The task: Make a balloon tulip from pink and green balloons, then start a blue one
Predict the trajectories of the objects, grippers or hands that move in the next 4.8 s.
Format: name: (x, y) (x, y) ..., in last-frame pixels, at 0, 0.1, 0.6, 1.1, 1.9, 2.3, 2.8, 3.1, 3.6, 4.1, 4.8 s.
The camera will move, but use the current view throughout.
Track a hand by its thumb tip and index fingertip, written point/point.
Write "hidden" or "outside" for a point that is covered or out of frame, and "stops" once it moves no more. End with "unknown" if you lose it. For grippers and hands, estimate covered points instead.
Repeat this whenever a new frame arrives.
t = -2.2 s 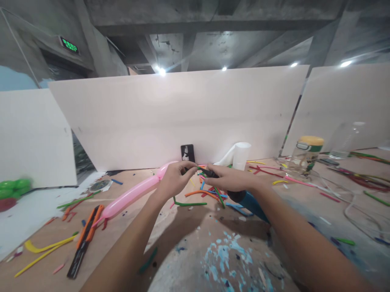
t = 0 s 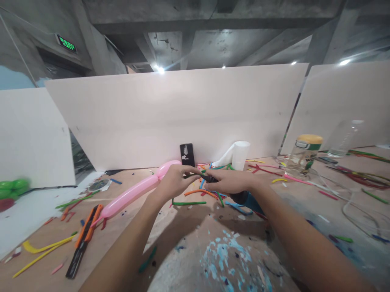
blue hand pump: (243, 198) (244, 199) (242, 198) (240, 201) (228, 211) (232, 209) (234, 209) (233, 207) (234, 219) (235, 223) (235, 223)
long green balloon: (180, 204) (180, 204) (176, 208) (183, 206) (188, 212) (194, 211) (195, 209) (187, 207) (188, 207) (186, 207) (184, 206)
left hand: (199, 176)/(204, 176) (201, 177)/(204, 177) (200, 174)/(204, 172) (200, 169)/(193, 175) (193, 153)/(204, 155) (189, 179)/(189, 180) (189, 193)/(189, 194) (190, 163)/(193, 160) (187, 153)/(191, 155) (189, 155)/(192, 156) (192, 157)/(195, 157)
right hand: (207, 187)/(205, 184) (207, 189)/(204, 184) (201, 174)/(209, 185) (205, 167)/(210, 174) (194, 169)/(206, 166) (201, 175)/(202, 170) (203, 174)/(203, 171) (202, 171)/(202, 172) (200, 178)/(200, 181) (197, 180)/(196, 183) (196, 179)/(199, 183)

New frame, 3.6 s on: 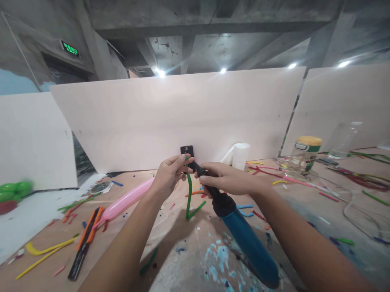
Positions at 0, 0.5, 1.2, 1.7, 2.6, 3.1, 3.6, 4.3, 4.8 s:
blue hand pump: (234, 221) (234, 224) (234, 224) (231, 223) (201, 225) (197, 227) (196, 229) (198, 228) (200, 228)
long green balloon: (188, 208) (186, 208) (185, 207) (186, 207) (220, 132) (199, 124) (199, 127) (208, 124) (210, 122)
left hand: (187, 155)/(191, 157) (189, 157)/(192, 158) (192, 159)/(195, 159) (193, 160)/(195, 161) (193, 157)/(186, 154) (194, 161)/(201, 163) (194, 163)/(202, 154) (203, 163)/(202, 175) (197, 162)/(205, 173)
right hand: (200, 179)/(201, 183) (198, 182)/(196, 185) (197, 181)/(199, 185) (197, 180)/(197, 181) (208, 149)/(197, 135) (196, 135)/(191, 141) (194, 142)/(187, 145) (199, 135)/(194, 142) (200, 133)/(195, 139)

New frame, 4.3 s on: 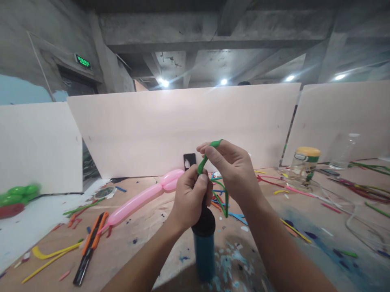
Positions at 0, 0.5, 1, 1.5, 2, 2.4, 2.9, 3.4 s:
blue hand pump: (204, 231) (207, 231) (208, 232) (210, 236) (206, 246) (208, 253) (195, 287) (175, 290)
long green balloon: (216, 144) (216, 143) (214, 144) (214, 145) (209, 141) (183, 167) (178, 158) (162, 121)
left hand: (208, 172)/(207, 182) (203, 171)/(210, 181) (205, 172)/(212, 174) (204, 170)/(210, 187) (203, 167)/(208, 182) (181, 158)/(182, 165) (169, 150)/(174, 152) (159, 151)/(164, 155)
right hand: (205, 148)/(200, 153) (206, 146)/(201, 150) (206, 147)/(202, 155) (204, 149)/(204, 158) (202, 142)/(205, 154) (188, 195)/(186, 202) (195, 234)/outside (177, 231)/(166, 266)

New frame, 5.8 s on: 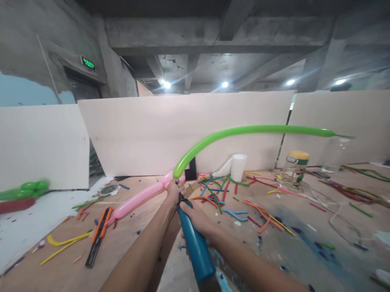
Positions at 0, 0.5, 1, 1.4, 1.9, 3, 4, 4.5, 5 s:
blue hand pump: (193, 237) (221, 201) (237, 180) stops
long green balloon: (244, 130) (239, 142) (237, 128) (251, 123) (262, 114) (264, 120) (210, 124) (172, 110) (177, 108)
left hand: (179, 175)/(182, 174) (168, 169)/(169, 173) (186, 191)/(184, 200) (187, 196)/(184, 204) (187, 197)/(184, 205) (187, 197)/(184, 204) (189, 183)/(188, 185) (187, 171)/(186, 178) (187, 173)/(185, 178)

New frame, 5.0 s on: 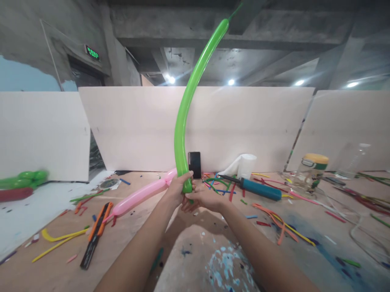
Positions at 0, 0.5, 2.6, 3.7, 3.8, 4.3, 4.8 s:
long green balloon: (186, 99) (188, 102) (152, 130) (151, 175) (155, 174) (149, 148) (112, 162)
left hand: (193, 173)/(191, 177) (195, 174)/(192, 180) (172, 162)/(169, 167) (111, 163)/(110, 167) (109, 163)/(108, 168) (142, 158)/(146, 160) (134, 154)/(131, 158)
right hand: (184, 196)/(184, 206) (184, 198)/(185, 206) (190, 208)/(195, 215) unknown

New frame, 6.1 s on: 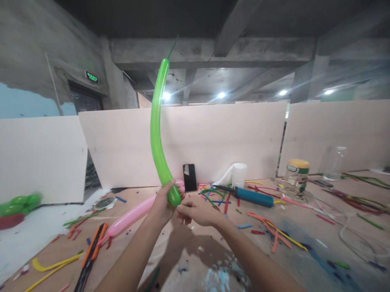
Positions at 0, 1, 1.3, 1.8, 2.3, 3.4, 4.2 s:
long green balloon: (155, 138) (156, 142) (157, 143) (158, 147) (158, 152) (151, 176) (153, 191)
left hand: (177, 180)/(178, 185) (178, 184)/(179, 190) (179, 184)/(179, 191) (179, 185)/(179, 191) (180, 185)/(180, 190) (184, 187)/(182, 185) (187, 188)/(182, 172)
right hand: (179, 209)/(180, 220) (176, 211)/(177, 223) (176, 212)/(177, 223) (176, 211)/(178, 224) (177, 210)/(178, 223) (187, 187)/(187, 194) (189, 185)/(188, 192)

